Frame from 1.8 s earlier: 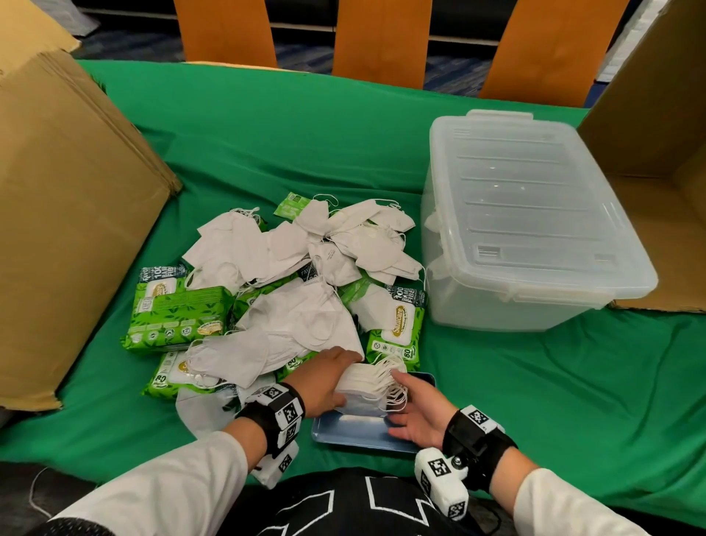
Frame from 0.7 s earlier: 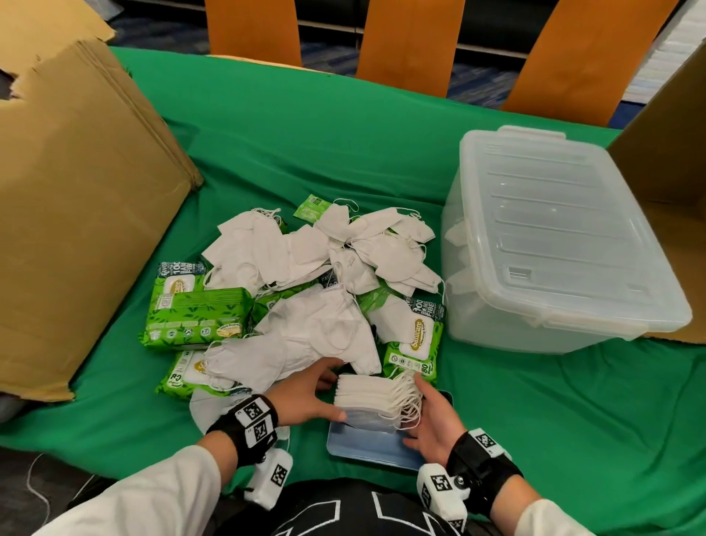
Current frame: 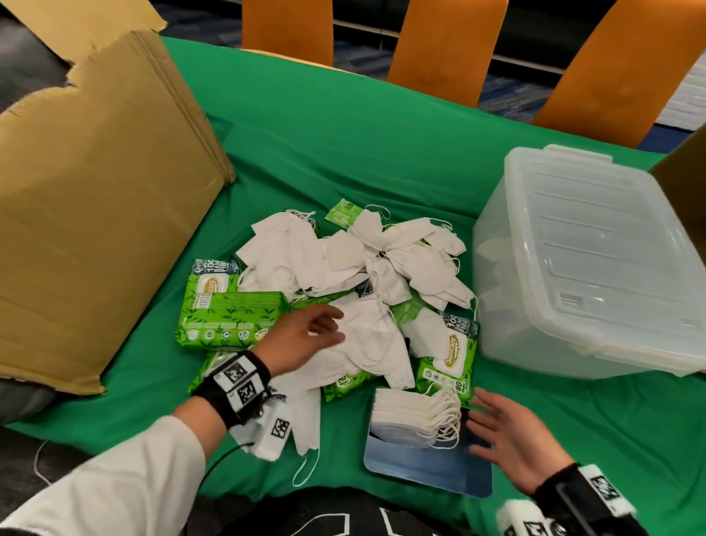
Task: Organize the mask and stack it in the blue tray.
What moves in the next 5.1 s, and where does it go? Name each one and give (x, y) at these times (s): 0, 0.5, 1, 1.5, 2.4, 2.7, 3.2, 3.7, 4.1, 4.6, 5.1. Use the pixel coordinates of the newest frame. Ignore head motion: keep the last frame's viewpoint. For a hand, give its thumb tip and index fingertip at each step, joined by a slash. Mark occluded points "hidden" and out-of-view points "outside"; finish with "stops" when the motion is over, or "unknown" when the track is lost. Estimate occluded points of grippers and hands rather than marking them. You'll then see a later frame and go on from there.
white folded mask: (268, 279) (268, 279) (270, 275) (259, 264) (330, 316) (333, 327) (401, 360) (435, 376) (431, 375) (421, 397) (411, 425)
white folded mask: (342, 283) (342, 283) (342, 283) (377, 312) (368, 367) (375, 385) (403, 362) (430, 375) (427, 374) (417, 395) (408, 421)
left hand: (342, 338)/(341, 319) (237, 271)/(236, 268) (257, 279)/(254, 259) (257, 225)/(249, 220) (301, 290)/(300, 279) (295, 315)/(303, 301) (372, 370)/(353, 371) (410, 387)/(390, 371) (408, 397)/(405, 356) (393, 402)/(401, 384) (382, 411)/(377, 404)
right hand: (479, 397)/(465, 393) (364, 290)/(355, 291) (361, 274)/(358, 273) (389, 298)/(392, 279) (392, 342)/(393, 333) (399, 357)/(399, 346) (433, 365)/(426, 339) (462, 375)/(458, 355) (464, 375)/(456, 361) (442, 390)/(438, 390) (474, 386)/(496, 392)

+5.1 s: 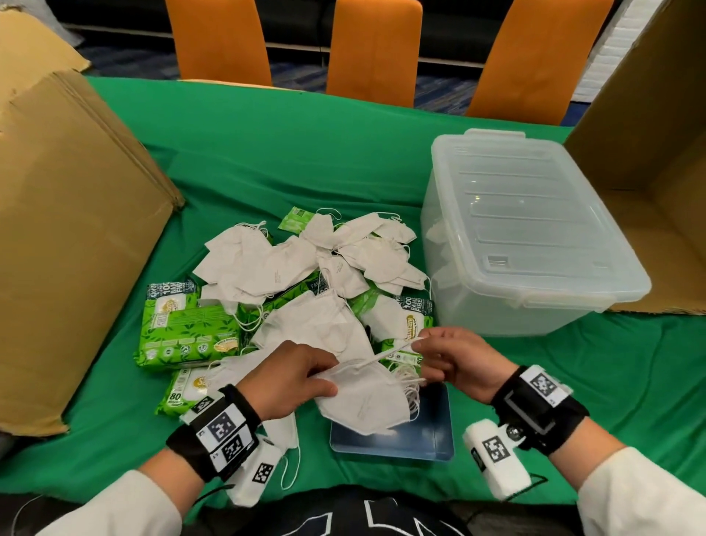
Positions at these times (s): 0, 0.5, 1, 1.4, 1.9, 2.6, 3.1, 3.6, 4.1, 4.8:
stack of white masks: (371, 402) (371, 402) (379, 396) (387, 399) (384, 399) (382, 398) (377, 398) stops
white folded mask: (364, 396) (379, 413) (376, 417) hidden hidden hidden hidden hidden hidden hidden
white folded mask: (366, 396) (380, 411) (377, 415) hidden hidden hidden hidden hidden hidden hidden
white folded mask: (271, 269) (271, 269) (271, 269) (271, 269) (271, 269) (271, 269) (271, 269) (271, 269) (269, 271) (254, 260)
white folded mask: (342, 274) (342, 274) (342, 274) (342, 274) (342, 274) (342, 274) (342, 274) (342, 274) (342, 274) (339, 260)
left hand: (337, 388)/(333, 384) (348, 411)/(362, 397) (324, 445)/(334, 431) (344, 430)/(361, 397) (365, 425)/(366, 353) (363, 420)/(368, 365) (366, 404)/(358, 345) (275, 296)/(272, 288) (262, 280)/(233, 278) (236, 244)/(239, 237)
right hand: (411, 347)/(432, 349) (414, 407)/(423, 409) (417, 400)/(421, 395) (418, 395)/(427, 389) (407, 375)/(385, 383) (406, 366)/(382, 374) (426, 366)/(425, 382) (391, 284)/(380, 286) (349, 282)/(349, 291) (351, 272)/(354, 260)

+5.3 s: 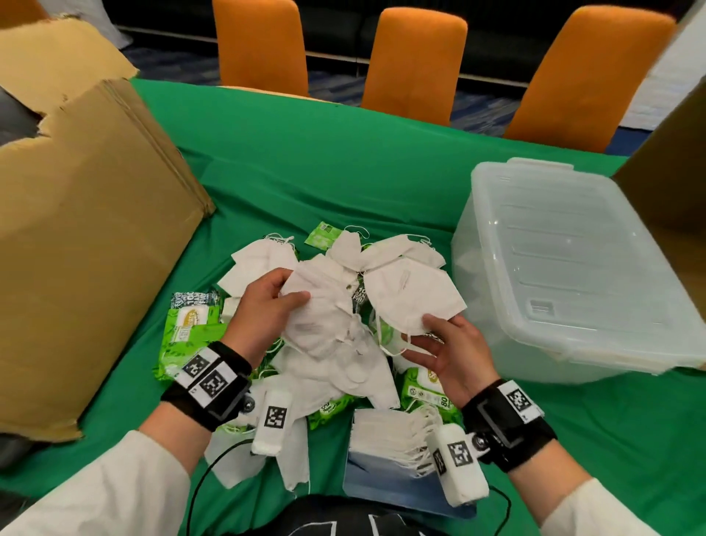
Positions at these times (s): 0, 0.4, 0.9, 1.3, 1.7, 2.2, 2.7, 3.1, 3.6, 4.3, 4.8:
white folded mask: (320, 304) (314, 328) (348, 363) (380, 357) (392, 375) (356, 379) (367, 385) (372, 403) (376, 418) (383, 438) (394, 468)
white folded mask: (410, 294) (416, 343) (415, 353) (393, 348) (395, 370) (359, 377) (369, 383) (373, 402) (378, 417) (385, 436) (394, 464)
left hand: (305, 295)/(309, 283) (314, 292)/(316, 290) (341, 324)/(349, 321) (348, 312)/(363, 307) (386, 354)/(382, 297) (342, 356)/(348, 340) (347, 358)/(356, 354) (344, 372)/(356, 350) (353, 393)/(365, 368) (351, 414)/(353, 408) (365, 461)/(371, 446)
right hand: (424, 320)/(420, 310) (435, 333)/(431, 325) (433, 337)/(428, 328) (411, 347)/(411, 342) (404, 355)/(405, 331) (439, 371)/(444, 383) (403, 389)/(411, 390) (404, 411)/(409, 407) (407, 423)/(409, 415) (455, 408)/(482, 428) (434, 473)/(439, 469)

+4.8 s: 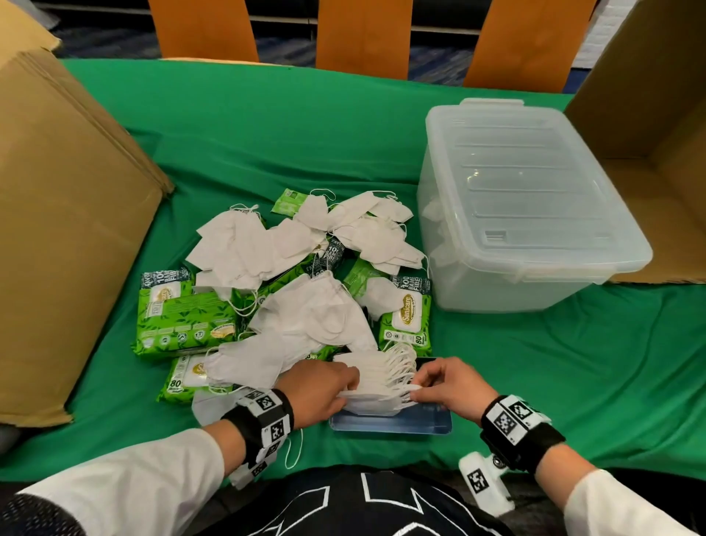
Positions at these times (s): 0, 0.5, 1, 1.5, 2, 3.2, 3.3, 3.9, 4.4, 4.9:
left hand: (346, 397)/(350, 384) (363, 414)/(383, 351) (358, 400)/(369, 344) (353, 395)/(362, 349) (355, 402)/(368, 344) (370, 388)/(370, 346) (371, 390)/(370, 347) (359, 393)/(369, 349) (358, 400)/(369, 350) (361, 393)/(367, 347)
right hand: (409, 397)/(413, 393) (408, 397)/(411, 390) (407, 360)/(397, 371) (408, 350)/(384, 356) (411, 349)/(385, 355) (392, 367)/(397, 371) (394, 383)/(407, 383) (397, 371)/(389, 337) (400, 379)/(394, 355) (399, 370)/(388, 353)

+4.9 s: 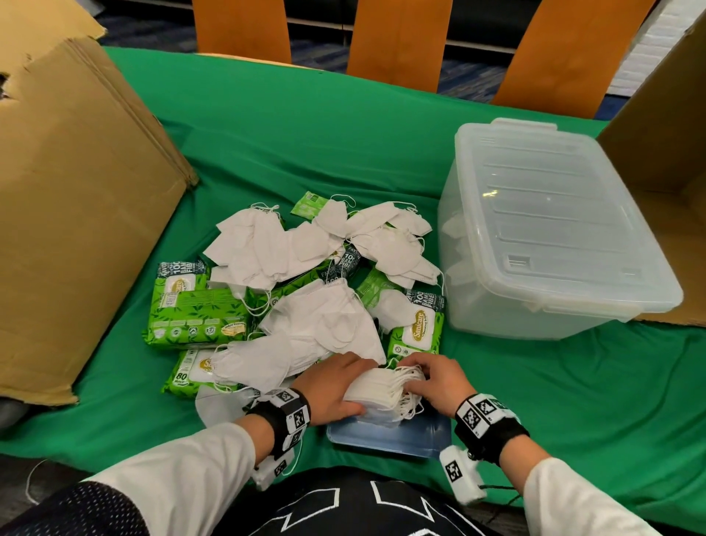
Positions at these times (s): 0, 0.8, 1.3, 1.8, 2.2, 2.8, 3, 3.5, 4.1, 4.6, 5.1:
white folded mask: (235, 252) (235, 252) (235, 252) (234, 257) (229, 252) (237, 264) (275, 270) (242, 251) (311, 267) (310, 239) (374, 285)
white folded mask: (270, 243) (270, 243) (270, 243) (270, 243) (276, 234) (298, 257) (300, 260) (310, 271) (326, 287) (378, 300) (396, 327)
left hand: (366, 407)/(376, 361) (270, 283)/(271, 276) (205, 271)/(207, 272) (235, 281)/(222, 275) (232, 249)/(230, 245) (230, 239)/(236, 239) (260, 251)/(266, 246) (230, 245)/(228, 257) (300, 266)/(311, 251) (333, 273)/(313, 220) (343, 259)/(329, 202)
right hand: (406, 388)/(397, 368) (359, 276)/(352, 273) (259, 265)/(263, 269) (237, 269)/(255, 277) (251, 262)/(249, 257) (315, 265)/(322, 244) (313, 274)/(316, 257) (338, 255)/(365, 247) (330, 275)/(338, 242) (397, 305)/(400, 294) (410, 298)/(390, 294)

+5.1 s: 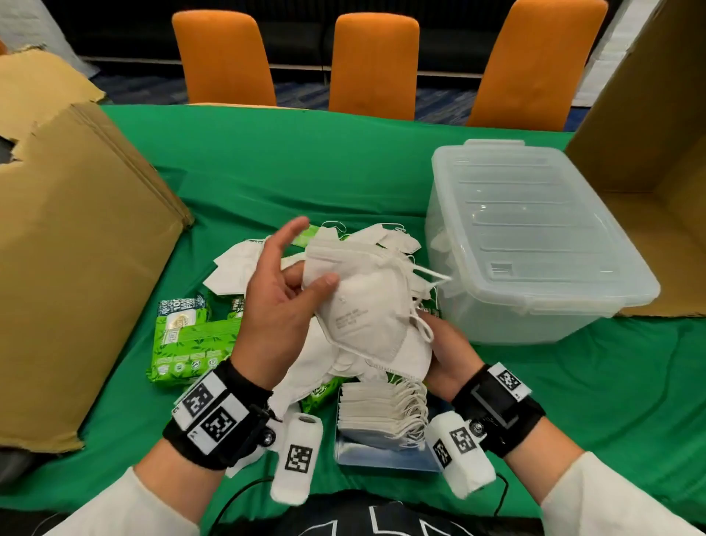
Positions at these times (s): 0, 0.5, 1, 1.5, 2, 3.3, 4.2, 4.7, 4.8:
white folded mask: (362, 301) (348, 335) (345, 336) (350, 336) (358, 335) (370, 408) (385, 432) (378, 442) (380, 442)
white folded mask: (392, 343) (356, 340) (350, 338) (353, 337) (361, 336) (372, 409) (386, 431) (379, 439) (380, 439)
left hand: (332, 279)/(314, 230) (332, 318)/(336, 302) (330, 317)/(333, 302) (323, 325)/(317, 285) (326, 312)/(339, 285) (340, 375)/(349, 364) (356, 414)/(365, 403) (341, 433)/(344, 426) (340, 431)/(349, 420)
right hand: (400, 312)/(382, 310) (370, 335)/(365, 335) (371, 334)/(373, 345) (384, 311)/(396, 310) (385, 325)/(384, 324) (423, 383)/(434, 386) (426, 399)/(432, 399) (418, 416)/(428, 410) (414, 409)/(416, 416)

